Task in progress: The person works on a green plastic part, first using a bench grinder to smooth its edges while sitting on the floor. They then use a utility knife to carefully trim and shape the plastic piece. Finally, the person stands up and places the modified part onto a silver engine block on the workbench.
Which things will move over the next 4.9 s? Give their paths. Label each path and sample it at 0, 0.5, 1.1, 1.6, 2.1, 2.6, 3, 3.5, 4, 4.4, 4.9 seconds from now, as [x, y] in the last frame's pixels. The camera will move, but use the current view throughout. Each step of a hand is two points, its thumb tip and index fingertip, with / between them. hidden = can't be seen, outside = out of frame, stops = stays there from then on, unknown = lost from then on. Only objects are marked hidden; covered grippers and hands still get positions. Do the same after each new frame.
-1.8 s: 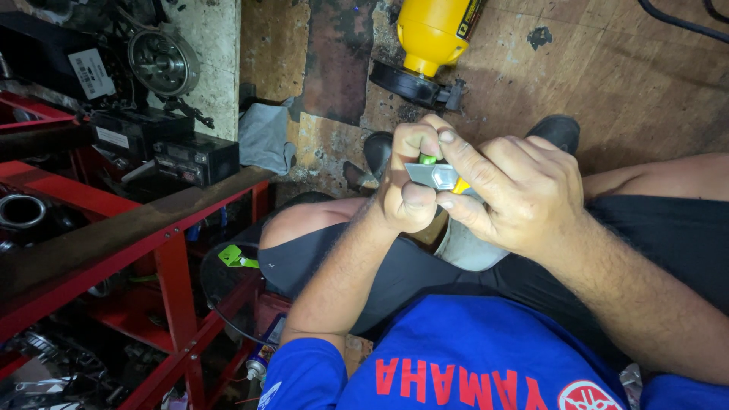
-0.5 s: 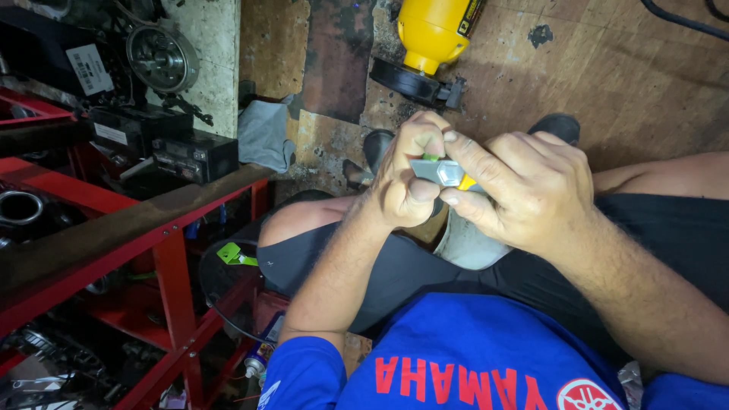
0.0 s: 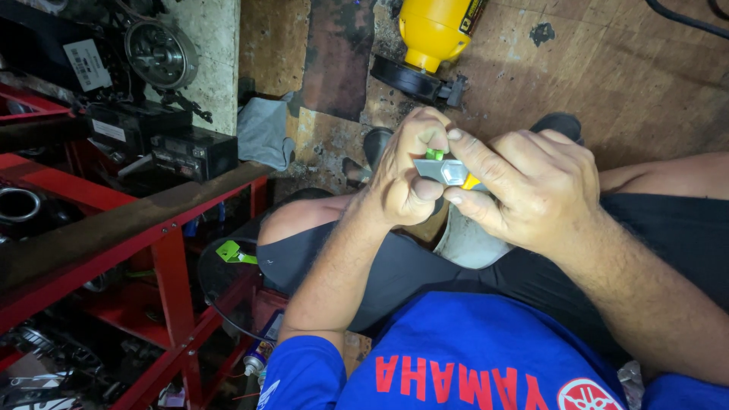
long green plastic chain guide: [434, 154] [435, 153] [435, 152] [438, 154] [439, 151] [440, 153] [439, 153] [386, 129] [439, 157] [440, 160] [438, 153]
yellow utility knife: [469, 180] [469, 179] [477, 174] [481, 178] [478, 176] [478, 177] [478, 177] [479, 178] [480, 182] [480, 184] [529, 135]
left hand: [422, 192]/[441, 154] [422, 190]/[441, 153] [433, 209]/[446, 147] [450, 206]/[447, 140] [448, 201]/[445, 139] [446, 202]/[444, 146] [446, 200]/[445, 145] [449, 200]/[446, 154] [447, 210]/[443, 151] [447, 210]/[444, 155] [453, 192]/[451, 145]
right hand: [448, 192]/[455, 133] [444, 188]/[454, 133] [455, 190]/[462, 132] [456, 193]/[462, 135] [451, 185]/[460, 135] [448, 186]/[459, 135] [446, 186]/[458, 134] [449, 182]/[460, 135] [458, 183]/[459, 137] [448, 191]/[460, 140] [505, 146]/[506, 102]

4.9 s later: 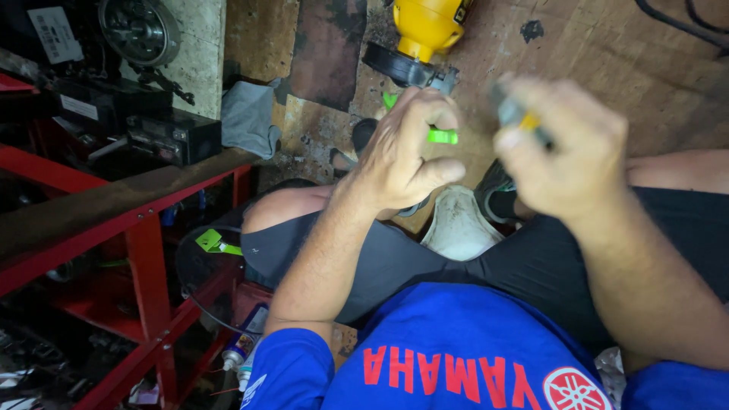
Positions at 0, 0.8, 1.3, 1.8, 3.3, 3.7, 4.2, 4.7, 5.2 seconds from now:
long green plastic chain guide: [436, 136] [360, 130] [443, 125] [455, 122] [448, 124] [445, 123] stops
yellow utility knife: [526, 121] [518, 134] [532, 105] [498, 131] [501, 128] [498, 125] [501, 130] [499, 130] [500, 120]
left hand: [452, 174]/[449, 128] [468, 135]/[454, 123] [460, 135]/[460, 106] [468, 140]/[458, 100] [463, 128]/[461, 98] [459, 125]/[461, 103] [464, 128]/[463, 97] [460, 129]/[462, 98] [461, 119]/[465, 97]
right hand: [503, 131]/[504, 87] [493, 118]/[495, 124] [496, 100]/[504, 108] [477, 136]/[478, 94] [478, 125]/[506, 116] [474, 121]/[502, 109] [479, 129]/[501, 121] [476, 129]/[503, 123] [476, 115]/[510, 112]

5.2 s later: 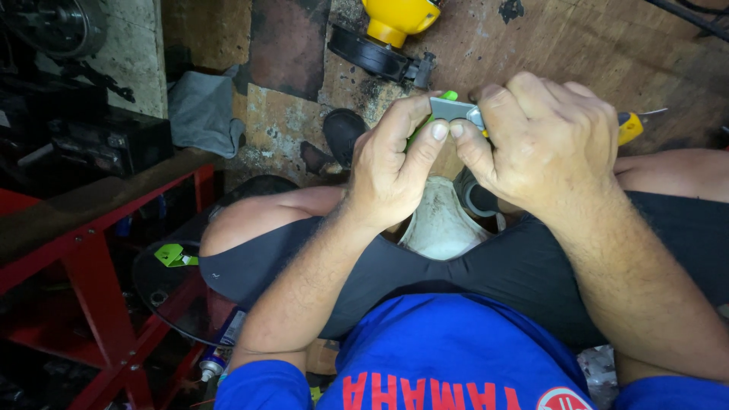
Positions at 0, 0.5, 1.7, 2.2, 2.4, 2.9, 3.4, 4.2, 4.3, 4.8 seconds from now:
left hand: [439, 128]/[442, 100] [437, 134]/[440, 99] [436, 128]/[433, 95] [438, 126]/[431, 89] [436, 123]/[427, 92] [438, 122]/[431, 91] [438, 124]/[437, 90] [444, 135]/[438, 90] [444, 137]/[442, 91] [440, 128]/[445, 93]
right hand: [454, 119]/[493, 115] [456, 133]/[485, 124] [455, 125]/[490, 117] [458, 124]/[491, 116] [455, 121]/[489, 109] [458, 119]/[490, 104] [455, 122]/[487, 108] [469, 135]/[492, 120] [468, 135]/[493, 123] [465, 124]/[498, 110]

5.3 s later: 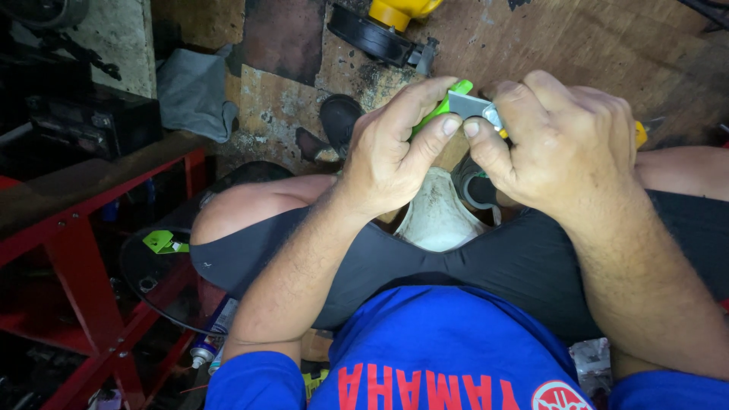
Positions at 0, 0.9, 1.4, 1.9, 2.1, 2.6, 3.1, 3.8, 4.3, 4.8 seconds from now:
long green plastic chain guide: [431, 115] [433, 118] [434, 115] [436, 114] [433, 113] [432, 113] [432, 112] [430, 110] [337, 135] [335, 134]
yellow utility knife: [498, 123] [499, 125] [501, 126] [500, 126] [498, 121] [496, 120] [497, 119] [495, 120] [542, 82] [527, 108]
left hand: [449, 120]/[457, 84] [450, 123]/[456, 83] [454, 123]/[456, 80] [452, 122]/[457, 81] [451, 117]/[460, 84] [450, 116]/[458, 83] [451, 114]/[456, 83] [451, 116]/[450, 80] [460, 113]/[445, 83] [469, 123]/[440, 108]
right hand: [472, 122]/[502, 105] [473, 124]/[493, 107] [474, 125]/[493, 113] [474, 125]/[490, 104] [475, 119]/[499, 98] [470, 117]/[500, 97] [471, 115]/[497, 94] [471, 115]/[501, 101] [512, 83]/[516, 56] [466, 115]/[472, 104]

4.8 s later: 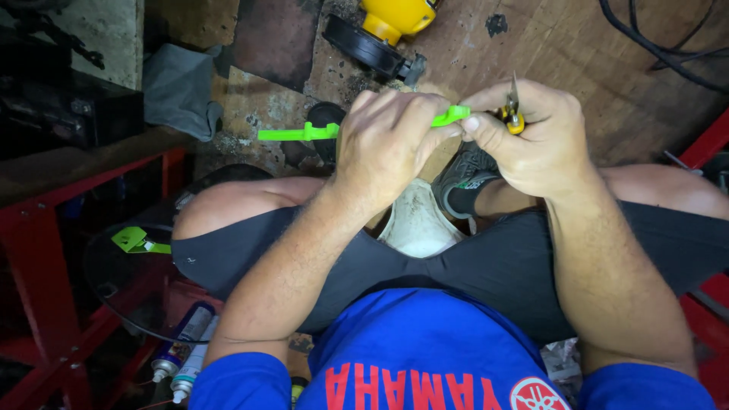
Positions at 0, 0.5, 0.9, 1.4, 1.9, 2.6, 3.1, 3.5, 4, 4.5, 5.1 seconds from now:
long green plastic chain guide: [335, 131] [330, 119] [371, 219] [453, 108] [452, 111] [455, 107] [451, 105] [453, 104] [457, 104] [454, 103] [438, 107]
yellow utility knife: [514, 116] [510, 127] [504, 121] [488, 139] [487, 141] [470, 127] [492, 137] [485, 137] [483, 134] [494, 132] [467, 113]
left hand: [462, 127]/[436, 112] [449, 119]/[439, 113] [441, 120]/[454, 99] [439, 123]/[449, 97] [439, 125]/[446, 100] [440, 125]/[451, 100] [441, 118]/[453, 93] [442, 117]/[451, 95] [444, 123]/[452, 97] [444, 119]/[453, 92] [441, 118]/[451, 92]
right hand: [459, 120]/[464, 111] [454, 138]/[463, 117] [476, 141]/[481, 85] [462, 146]/[466, 86] [461, 145]/[464, 87] [456, 137]/[462, 89] [473, 142]/[486, 90] [458, 141]/[466, 85] [458, 135]/[469, 90] [469, 142]/[483, 79] [455, 123]/[463, 80]

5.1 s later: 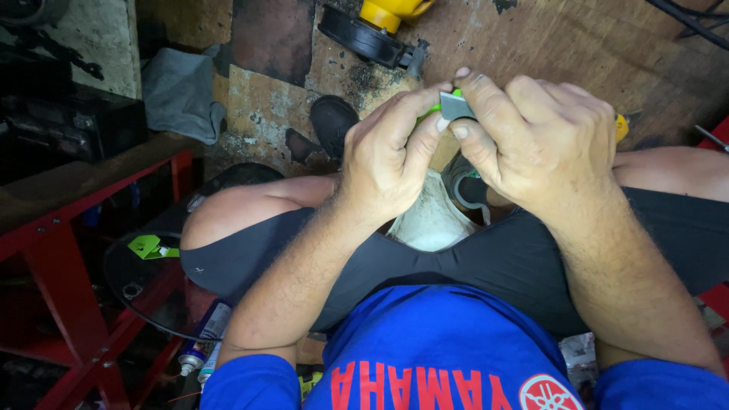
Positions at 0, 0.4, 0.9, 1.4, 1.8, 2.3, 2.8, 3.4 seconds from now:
long green plastic chain guide: [435, 107] [449, 94] [454, 97] [457, 96] [454, 93] [456, 95] [456, 93] [455, 102]
yellow utility knife: [467, 110] [475, 117] [490, 127] [491, 127] [482, 122] [483, 124] [473, 115] [475, 82]
right hand: [455, 122]/[463, 74] [456, 127]/[461, 72] [463, 135]/[465, 74] [462, 132]/[465, 73] [457, 130]/[462, 71] [458, 128]/[462, 72] [456, 127]/[463, 73] [473, 103]/[482, 54]

